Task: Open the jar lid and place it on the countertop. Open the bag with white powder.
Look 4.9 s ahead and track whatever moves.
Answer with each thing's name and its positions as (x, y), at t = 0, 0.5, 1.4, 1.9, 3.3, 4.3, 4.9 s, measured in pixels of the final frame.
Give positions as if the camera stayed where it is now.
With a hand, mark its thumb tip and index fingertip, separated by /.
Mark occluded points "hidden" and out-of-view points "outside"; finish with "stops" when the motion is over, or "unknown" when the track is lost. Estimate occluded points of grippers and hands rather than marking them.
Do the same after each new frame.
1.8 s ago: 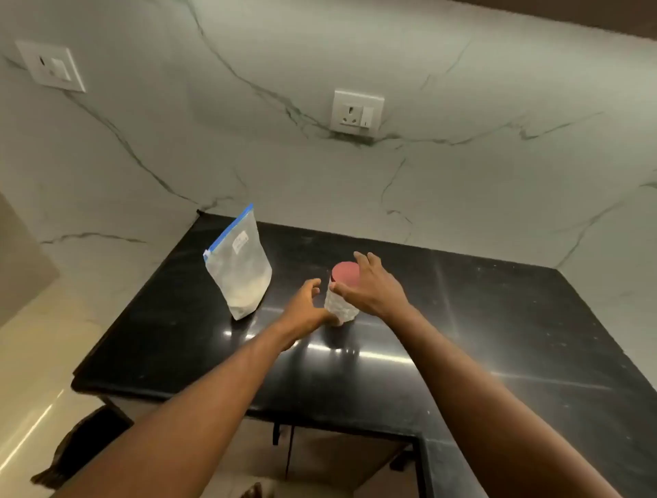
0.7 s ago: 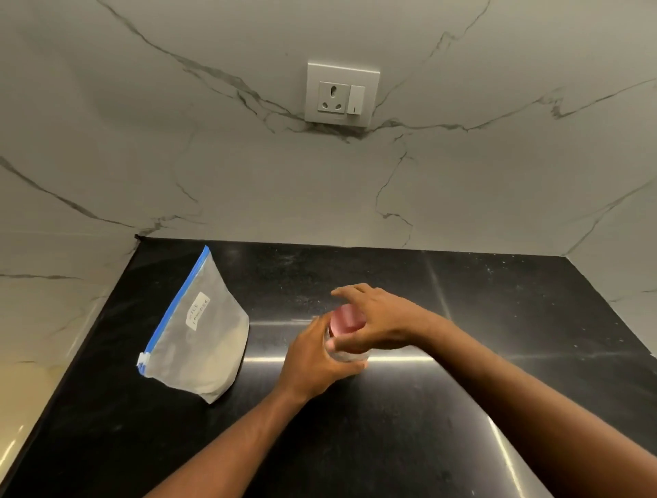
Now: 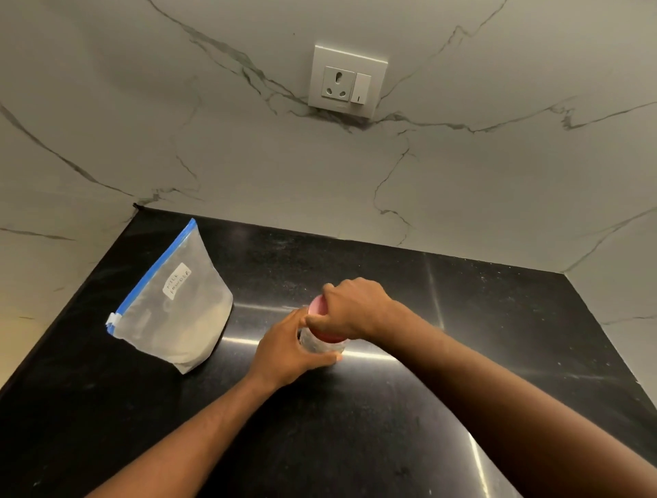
pink-red jar lid: (320, 313) (346, 296) (375, 336) stops
clear plastic bag with blue zipper: (174, 303) (174, 303) (174, 303) (174, 303) (172, 316) (181, 315) (178, 316)
left hand: (344, 359)/(327, 314) (345, 357)/(324, 309) (316, 329)/(285, 284) (137, 335)/(91, 322) (116, 277)/(128, 281) (139, 293)/(147, 288) (134, 290)/(136, 286)
right hand: (303, 318)/(328, 296) (348, 324)/(319, 281) (362, 310)/(362, 309) (151, 293)/(125, 273) (141, 269)/(155, 278) (153, 277)/(155, 286) (162, 275)/(157, 289)

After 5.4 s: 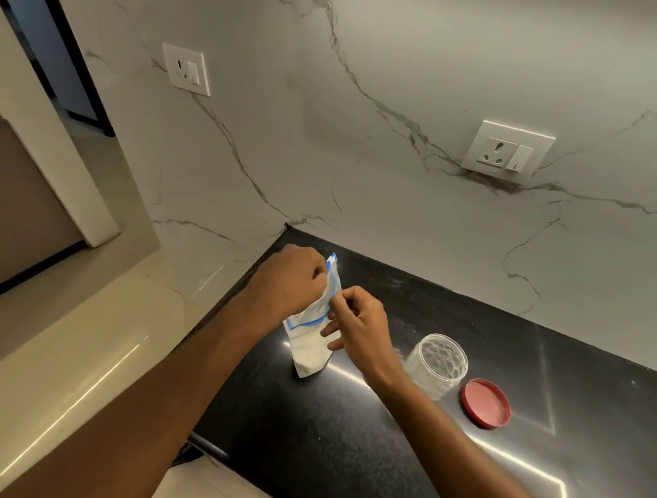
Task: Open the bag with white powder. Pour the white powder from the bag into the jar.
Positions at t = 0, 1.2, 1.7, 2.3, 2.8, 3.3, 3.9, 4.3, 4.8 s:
clear plastic bag with blue zipper: (312, 323) (526, 303) (539, 341) (521, 345) (524, 339) (517, 338) (511, 340) (507, 338) (505, 335)
left hand: (323, 271)/(315, 279) (558, 244)/(559, 250) (496, 293)/(500, 307) (459, 306)/(462, 308) (464, 317)/(467, 297) (454, 350)/(450, 290) (439, 316)/(443, 314) (440, 316)/(443, 315) (434, 315)/(442, 318)
right hand: (332, 297)/(328, 306) (597, 325)/(578, 332) outside/(644, 355) (634, 334)/(627, 344) (634, 329)/(629, 339) (625, 323)/(622, 331) (604, 321)/(605, 328) (601, 318)/(604, 323) (603, 316)/(605, 323)

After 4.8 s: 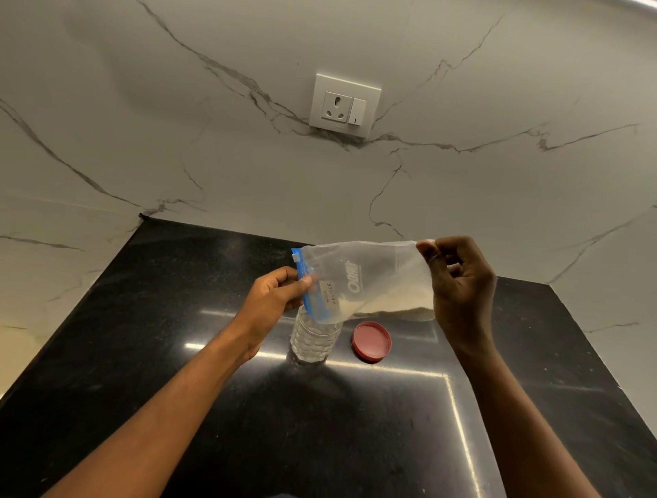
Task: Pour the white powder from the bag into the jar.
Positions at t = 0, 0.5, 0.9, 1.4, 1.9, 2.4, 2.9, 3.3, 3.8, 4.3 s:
clear plastic bag with blue zipper: (366, 280) (379, 284) (388, 280) (378, 281) (373, 285) (369, 288) (367, 287) (363, 289) (361, 292) (358, 287)
left hand: (305, 279)/(313, 279) (326, 304)/(330, 286) (322, 290)/(322, 287) (313, 280)/(313, 270) (309, 281)/(308, 270) (308, 284)/(308, 267) (306, 283)/(306, 269) (306, 282)/(306, 270) (305, 283)/(304, 271) (302, 284)/(300, 270)
right hand: (426, 245)/(429, 250) (449, 251)/(445, 260) (465, 251)/(457, 261) (448, 245)/(445, 253) (443, 243)/(442, 250) (431, 246)/(433, 253) (432, 242)/(433, 248) (418, 242)/(420, 247) (405, 247)/(417, 245) (401, 240)/(412, 243)

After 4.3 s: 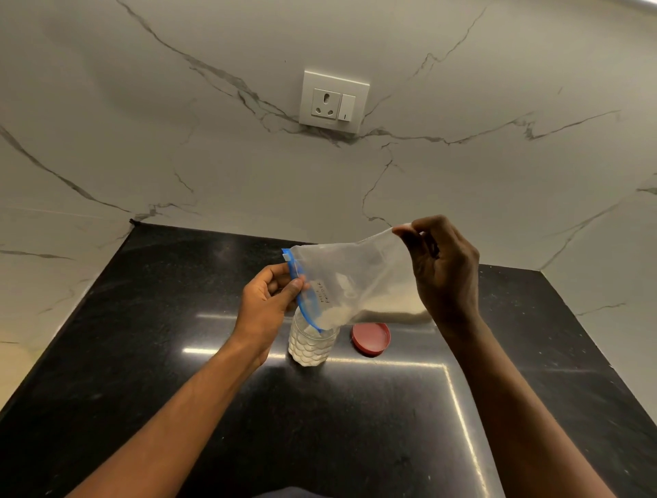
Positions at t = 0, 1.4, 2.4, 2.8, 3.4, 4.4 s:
left hand: (300, 282)/(298, 267) (295, 280)/(294, 269) (293, 281)/(292, 271) (296, 283)/(295, 273) (296, 285)/(296, 274) (326, 240)/(311, 220)
right hand: (397, 233)/(407, 235) (388, 236)/(399, 238) (387, 233)/(398, 232) (393, 233)/(403, 234) (389, 234)/(399, 236) (398, 297)/(402, 295)

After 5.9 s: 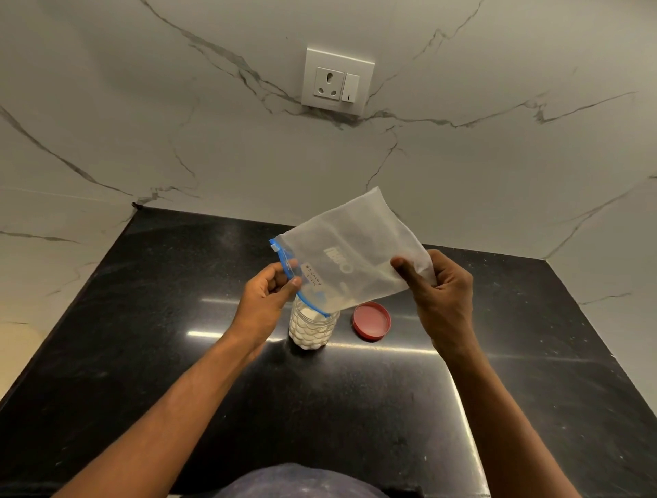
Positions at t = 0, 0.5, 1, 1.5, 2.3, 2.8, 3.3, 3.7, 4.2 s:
clear plastic bag with blue zipper: (350, 256) (345, 256) (340, 259) (336, 276) (333, 264) (341, 257) (350, 258) (348, 260) (344, 268)
right hand: (400, 260)/(403, 258) (413, 266)/(414, 257) (408, 267)/(411, 257) (369, 291)/(373, 284) (343, 289)/(348, 271) (346, 282)/(357, 261) (369, 234)/(384, 198) (383, 228)/(384, 231) (408, 268)/(409, 264)

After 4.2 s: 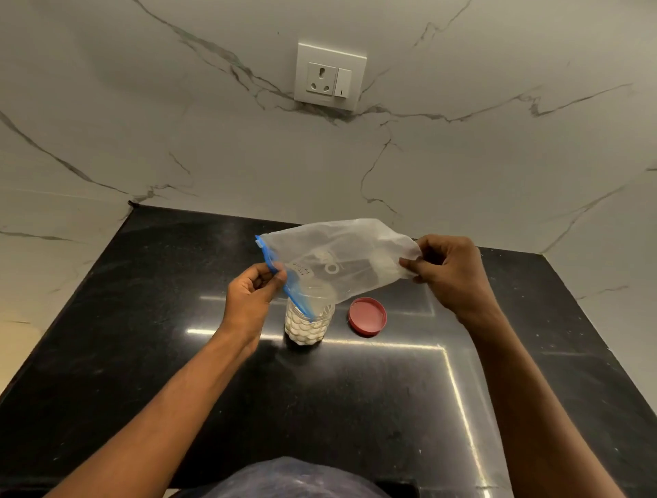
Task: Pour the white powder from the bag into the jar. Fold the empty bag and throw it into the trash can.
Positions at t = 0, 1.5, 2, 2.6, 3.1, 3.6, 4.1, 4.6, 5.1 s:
clear plastic bag with blue zipper: (337, 263) (350, 316) (337, 306) (348, 301) (347, 295) (318, 275) (324, 251) (320, 252) (340, 258)
left hand: (284, 275)/(285, 266) (344, 229)/(339, 220) (391, 248)/(380, 228) (337, 239)/(336, 240) (300, 235)/(306, 234) (298, 258)/(304, 246) (264, 270)/(286, 245) (295, 244)/(298, 236) (327, 259)/(328, 247)
right hand: (401, 262)/(402, 259) (417, 237)/(414, 232) (392, 242)/(378, 243) (418, 232)/(401, 240) (423, 229)/(405, 233) (353, 265)/(350, 255) (365, 285)/(360, 270) (382, 264)/(364, 255) (341, 255)/(356, 243)

